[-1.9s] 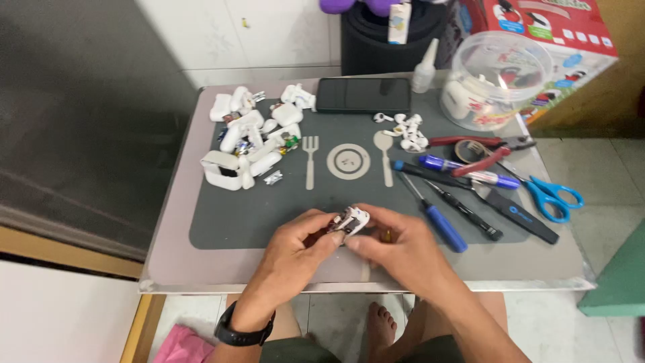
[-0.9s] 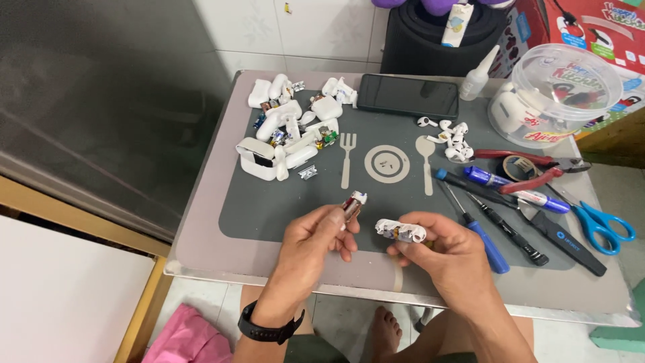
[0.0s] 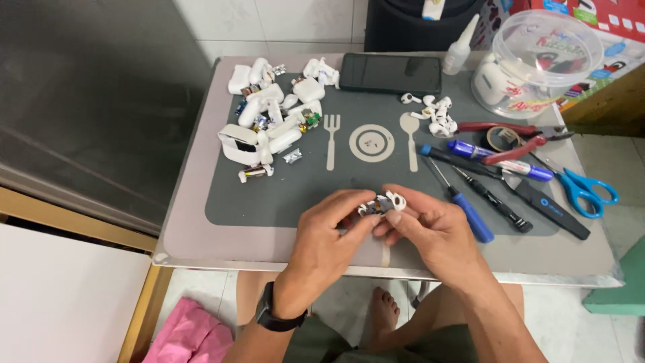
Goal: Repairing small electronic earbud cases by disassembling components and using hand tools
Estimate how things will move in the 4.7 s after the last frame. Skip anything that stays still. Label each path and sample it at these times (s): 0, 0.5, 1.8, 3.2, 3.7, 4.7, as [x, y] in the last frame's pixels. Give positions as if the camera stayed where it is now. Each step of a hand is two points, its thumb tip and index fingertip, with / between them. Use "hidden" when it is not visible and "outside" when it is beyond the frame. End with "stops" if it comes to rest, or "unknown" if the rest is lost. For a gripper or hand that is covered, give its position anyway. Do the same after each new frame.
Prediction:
white plastic inner case frame: [382, 205] [371, 211] [267, 177] [253, 175] stops
white earbud case outer shell: hidden hidden hidden hidden outside [368, 213]
white earbud case lid: hidden hidden hidden hidden outside [383, 213]
left hand: [378, 218]/[375, 194] [351, 210]/[351, 179] [258, 181]/[257, 168] [503, 68]/[501, 73] [606, 4]/outside [366, 227]/[358, 180]
right hand: [391, 218]/[384, 189] [382, 218]/[374, 197] [375, 230]/[369, 212] [540, 219]/[527, 203] [544, 217]/[524, 204] [374, 238]/[369, 213]

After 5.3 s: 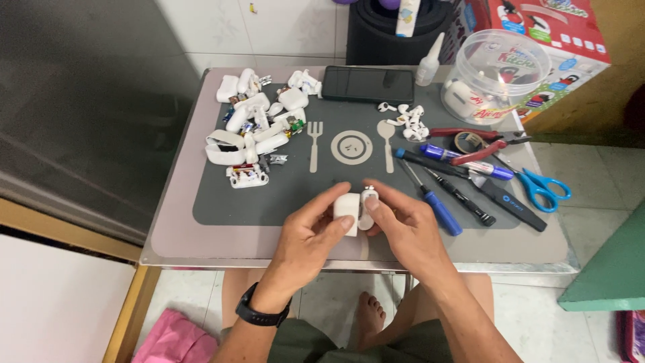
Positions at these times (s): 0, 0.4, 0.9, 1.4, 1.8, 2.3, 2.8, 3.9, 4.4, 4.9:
white earbud case outer shell: [347, 214] [344, 217] [334, 204] [345, 214] [341, 213] [329, 203] [348, 214] [338, 216] [342, 221] [344, 217]
white earbud case lid: [368, 209] [367, 220] [357, 201] [361, 212] [356, 211] [341, 201] [362, 211] [362, 209] [368, 215] [369, 209]
black pry tool with metal blade: [509, 202] [509, 202] [509, 202] [509, 202] [509, 202] [502, 210] [385, 213] [371, 245] [378, 248] [379, 242]
left hand: [350, 220]/[346, 184] [348, 223]/[344, 192] [338, 209]/[331, 179] [341, 208]/[354, 191] [348, 235]/[349, 193] [339, 218]/[339, 182] [346, 222]/[340, 192] [331, 217]/[336, 186] [341, 221]/[346, 193] [347, 216]/[350, 188]
right hand: [371, 203]/[365, 183] [370, 196]/[363, 198] [540, 33]/[522, 71] [462, 211]/[467, 200] [524, 213]/[532, 197] [522, 219]/[499, 185] [353, 235]/[367, 195] [368, 250]/[387, 287] [374, 255]/[389, 284] [372, 249]/[362, 266]

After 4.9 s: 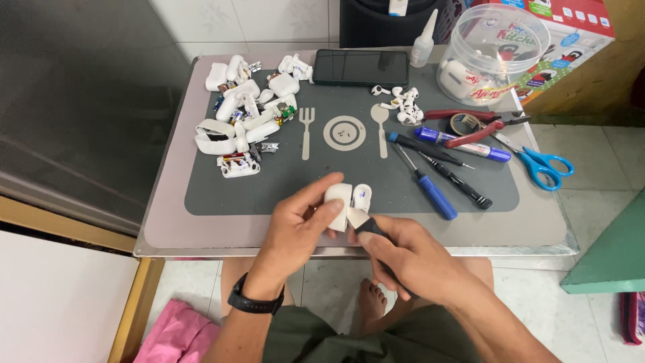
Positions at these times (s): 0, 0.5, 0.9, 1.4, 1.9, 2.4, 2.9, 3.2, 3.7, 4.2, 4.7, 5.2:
white earbud case outer shell: [338, 206] [334, 197] [338, 189] [309, 193] [306, 195] [290, 201] [277, 203] stops
white case insert with green circuit board: hidden hidden [358, 188] [347, 187] [347, 187] [350, 179] [357, 198] [355, 198] [345, 202] [350, 201] [323, 177] [323, 177]
white earbud case lid: [362, 198] [354, 189] [356, 178] [357, 181] [357, 181] [360, 171] [363, 186] [370, 188] [374, 183] [365, 187] [364, 177] [357, 201]
black pry tool with metal blade: [370, 230] [359, 214] [359, 203] [394, 185] [361, 167] [356, 163] [356, 163] [356, 163] [356, 163] [356, 163] [356, 163] [378, 188]
left hand: [339, 205]/[342, 177] [337, 198]/[330, 174] [346, 190]/[334, 170] [297, 174]/[313, 161] [294, 171]/[314, 164] [314, 187]/[306, 168] [349, 197]/[344, 175] [345, 194]/[345, 172] [335, 192]/[346, 176] [380, 191]/[369, 170] [368, 176]/[369, 161] [350, 172]/[371, 174]
right hand: [364, 237]/[354, 255] [356, 219]/[372, 241] [358, 219]/[369, 227] [386, 198]/[395, 163] [366, 196]/[366, 176] [356, 195]/[367, 166] [364, 202]/[367, 175] [382, 191]/[372, 175] [383, 193]/[381, 172] [377, 204]/[375, 190] [435, 205]/[436, 193] [388, 200]/[387, 181]

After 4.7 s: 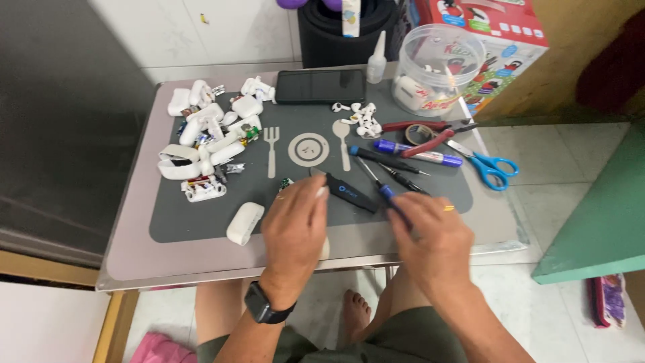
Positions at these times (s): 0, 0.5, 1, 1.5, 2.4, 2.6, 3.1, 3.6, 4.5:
white earbud case lid: [322, 192] [320, 215] [310, 203] [315, 207] [320, 205] [321, 204] hidden hidden [321, 211]
black pry tool with metal blade: [347, 192] [355, 208] [364, 225] [351, 242] [355, 245] [355, 236] [364, 237] [354, 229] [333, 217]
left hand: [326, 190]/[326, 176] [310, 187]/[331, 188] [296, 183]/[316, 178] [304, 187]/[323, 183] [317, 196]/[329, 183] [311, 194]/[329, 189] [334, 206]/[337, 192] [337, 202]/[342, 200] [314, 189]/[331, 193]
right hand: [394, 212]/[393, 201] [353, 211]/[350, 193] [371, 242]/[374, 213] [359, 258]/[360, 230] [361, 258]/[361, 229] [362, 250]/[356, 222] [364, 244]/[358, 218] [360, 238]/[348, 238] [334, 222]/[341, 255]

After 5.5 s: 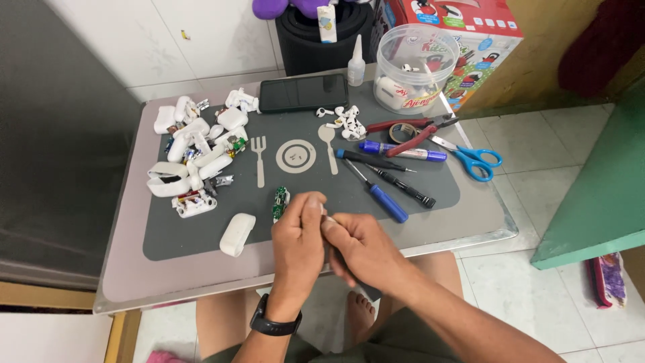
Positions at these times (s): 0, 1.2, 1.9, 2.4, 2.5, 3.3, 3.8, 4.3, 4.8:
white earbud case lid: hidden [311, 205] [329, 197] [325, 201] [318, 201] [313, 191] [333, 192] [338, 205] [353, 211]
black pry tool with metal blade: [355, 276] [356, 247] [343, 220] [358, 261] [352, 256] [360, 250] [356, 203] [363, 206] [382, 213]
left hand: [311, 200]/[324, 200] [298, 186]/[317, 174] [322, 192]/[336, 182] [317, 188]/[333, 186] [308, 185]/[325, 183] [331, 195]/[321, 168] [328, 180]/[331, 167] [303, 191]/[315, 172] [318, 212]/[325, 195]
right hand: [324, 226]/[328, 256] [336, 208]/[332, 228] [343, 220]/[348, 249] [327, 218]/[329, 241] [322, 218]/[323, 237] [336, 203]/[326, 213] [334, 208]/[343, 178] [341, 205]/[349, 181] [365, 204]/[374, 181]

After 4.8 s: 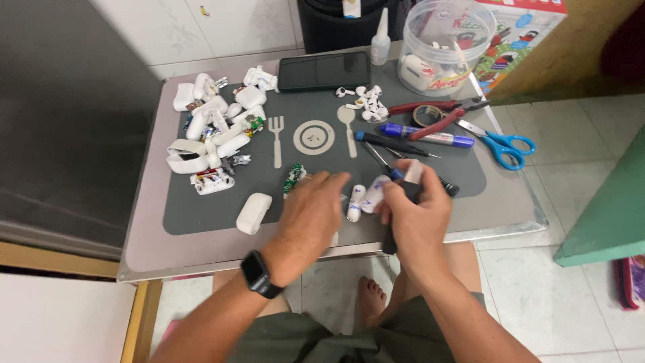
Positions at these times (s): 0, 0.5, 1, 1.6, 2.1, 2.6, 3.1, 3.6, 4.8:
white earbud case outer shell: [254, 213] [254, 213] [254, 213] [254, 213] [254, 213] [254, 213] [254, 213] [254, 213] [180, 208]
white earbud case lid: [375, 194] [371, 193] [352, 188] [353, 203] [341, 204] [278, 181] [213, 157] stops
white lid liner with blue marks: [356, 203] hidden hidden hidden hidden hidden [183, 168] [173, 177] [173, 177]
small silver metal hinge: hidden hidden hidden hidden hidden [292, 227] [292, 227] [296, 249] hidden
black pry tool with metal blade: [405, 197] [409, 211] [406, 210] [405, 208] [401, 212] [396, 210] [398, 210] [401, 213] [394, 206]
left hand: [338, 194]/[346, 176] [363, 208]/[365, 210] [356, 197]/[347, 215] [364, 215]/[340, 222] [358, 211]/[336, 208] [156, 189]/[153, 196] [191, 174]/[181, 166] [278, 273]/[292, 252] [165, 215]/[169, 198]
right hand: [388, 187]/[398, 163] [400, 188]/[410, 180] [392, 191]/[400, 182] [387, 189]/[394, 181] [382, 193]/[389, 182] [376, 193]/[383, 182] [379, 194]/[385, 187] [380, 196]/[387, 186] [374, 193]/[378, 178]

